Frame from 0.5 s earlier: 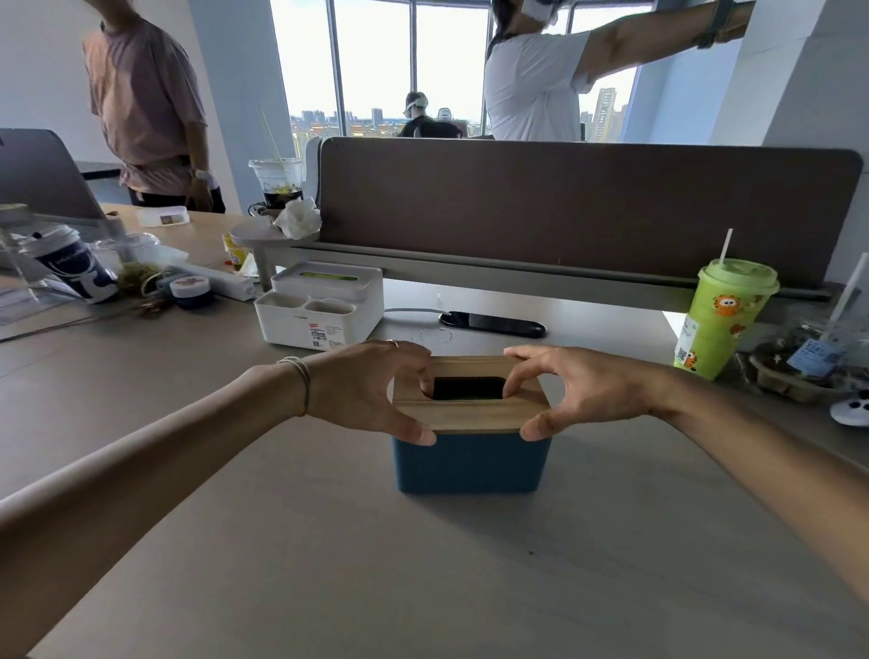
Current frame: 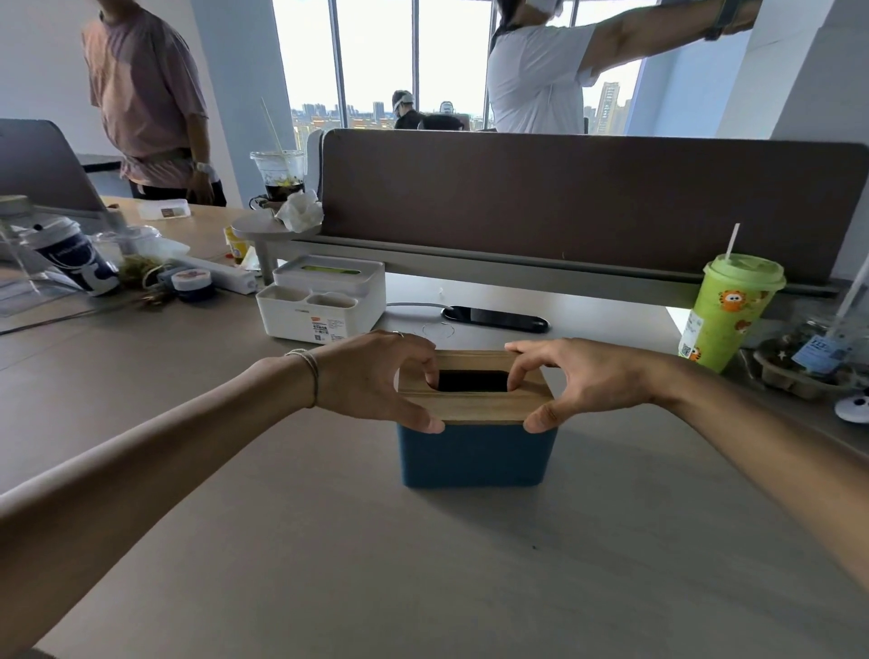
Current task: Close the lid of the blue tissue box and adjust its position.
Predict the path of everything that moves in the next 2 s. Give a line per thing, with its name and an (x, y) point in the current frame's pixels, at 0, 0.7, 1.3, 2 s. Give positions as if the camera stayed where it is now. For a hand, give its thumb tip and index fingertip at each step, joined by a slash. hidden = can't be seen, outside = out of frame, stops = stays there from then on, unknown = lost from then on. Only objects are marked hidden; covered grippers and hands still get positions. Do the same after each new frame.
wooden slotted tissue box lid: (475, 387) (475, 385) (468, 382) (446, 297)
blue tissue box: (477, 452) (477, 452) (475, 444) (445, 330)
left hand: (444, 423)/(438, 386) (436, 427)/(438, 398) (460, 443)/(442, 365) (450, 336)/(441, 285)
right hand: (522, 427)/(503, 391) (520, 417)/(498, 393) (489, 447)/(502, 362) (449, 335)/(474, 287)

